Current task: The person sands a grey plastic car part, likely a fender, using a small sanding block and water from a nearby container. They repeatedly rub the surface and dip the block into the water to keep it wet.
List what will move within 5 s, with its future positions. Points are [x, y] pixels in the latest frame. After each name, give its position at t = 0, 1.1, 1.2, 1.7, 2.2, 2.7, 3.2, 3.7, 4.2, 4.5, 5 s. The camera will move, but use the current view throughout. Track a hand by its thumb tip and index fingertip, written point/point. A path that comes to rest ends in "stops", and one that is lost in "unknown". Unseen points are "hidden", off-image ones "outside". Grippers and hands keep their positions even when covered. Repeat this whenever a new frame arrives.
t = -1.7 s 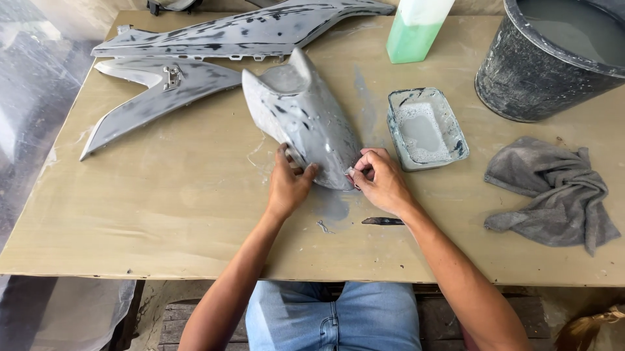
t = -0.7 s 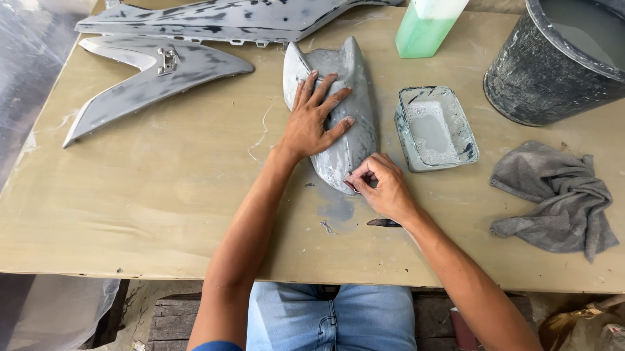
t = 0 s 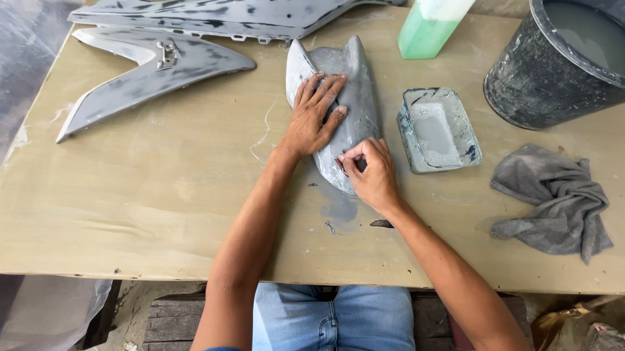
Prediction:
small folded sandpaper piece: [341, 164] [352, 179] [349, 174] [344, 161] [342, 159] [348, 160] [348, 172] [353, 182] [356, 184] [343, 168] [345, 176]
right hand: [340, 156]/[349, 157] [352, 174]/[359, 174] [348, 166]/[357, 167] [343, 154]/[353, 155] [343, 152]/[351, 154] [351, 153]/[357, 155] [350, 166]/[358, 168] [354, 176]/[361, 177] [356, 179]/[364, 178] [344, 162]/[352, 161] [345, 167]/[354, 167]

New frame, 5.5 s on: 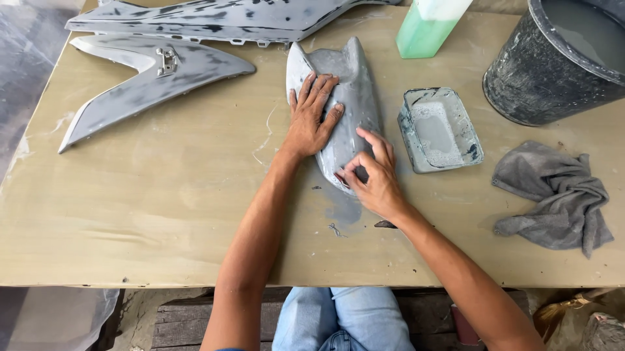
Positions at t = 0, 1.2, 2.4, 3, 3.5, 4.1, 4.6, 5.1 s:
small folded sandpaper piece: [342, 179] [355, 196] [337, 187] [345, 193] [340, 187] [375, 185] [360, 178] [363, 178]
right hand: [340, 168]/[350, 169] [352, 187]/[360, 185] [334, 179]/[343, 179] [344, 184]/[350, 181] [337, 178]/[346, 176] [376, 184]/[384, 179] [358, 173]/[365, 168] [361, 173]/[369, 169]

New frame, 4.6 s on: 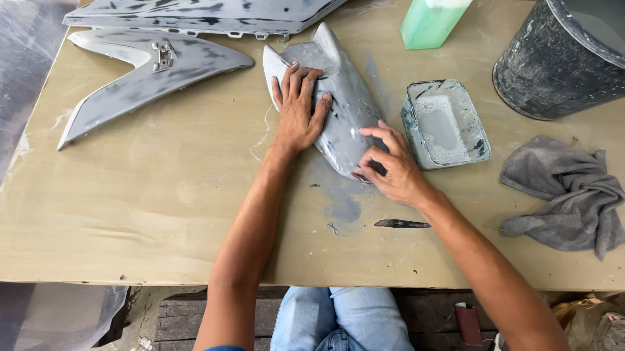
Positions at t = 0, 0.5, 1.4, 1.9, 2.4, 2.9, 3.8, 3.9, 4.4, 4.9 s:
small folded sandpaper piece: [360, 176] [364, 176] [351, 168] [353, 166] [351, 167] [349, 171] [343, 174] [346, 176] [344, 178] [347, 182]
right hand: [359, 171]/[365, 166] [362, 171]/[370, 167] [350, 158]/[358, 158] [350, 157]/[359, 155] [347, 158]/[362, 154] [344, 164]/[374, 119] [338, 167]/[369, 119] [342, 170]/[371, 119] [341, 171]/[374, 121] [344, 176]/[373, 120]

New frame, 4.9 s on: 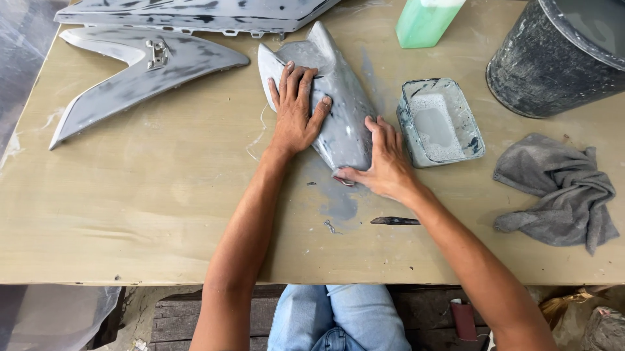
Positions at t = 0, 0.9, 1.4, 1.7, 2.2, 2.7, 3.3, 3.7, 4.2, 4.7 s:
small folded sandpaper piece: [344, 180] [336, 176] [336, 177] [354, 183] [351, 182] [353, 182] [338, 180] [351, 182] stops

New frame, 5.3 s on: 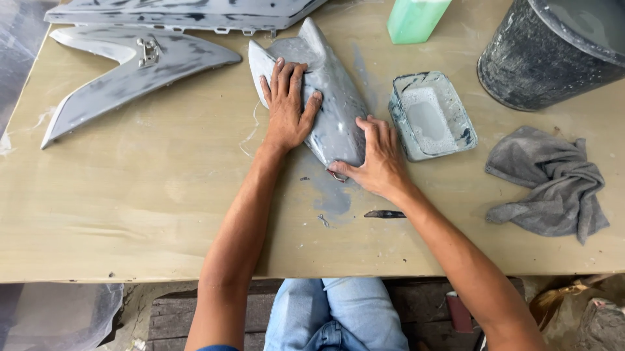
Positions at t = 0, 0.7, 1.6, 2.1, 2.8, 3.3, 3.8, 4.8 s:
small folded sandpaper piece: [337, 175] [360, 178] [343, 179] [339, 178] [347, 172] [345, 179] [340, 177] [348, 178]
right hand: [331, 168]/[360, 120] [354, 175]/[360, 123] [336, 176]/[359, 122] [332, 176]/[360, 123] [351, 172]/[358, 169] [344, 177]/[356, 170] [338, 175]/[353, 167] [346, 175]/[359, 169]

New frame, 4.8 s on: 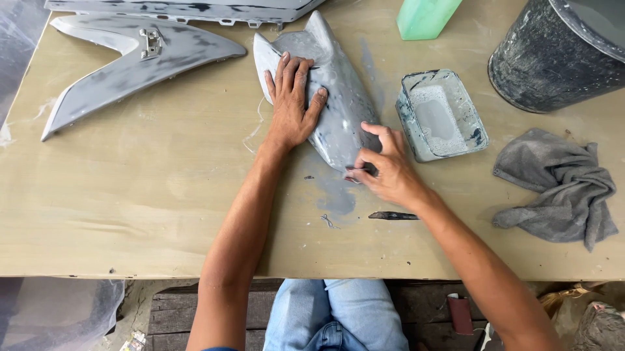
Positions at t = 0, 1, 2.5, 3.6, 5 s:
right hand: [350, 174]/[363, 168] [345, 172]/[360, 167] [348, 172]/[361, 166] [340, 166]/[352, 160] [345, 170]/[358, 163]

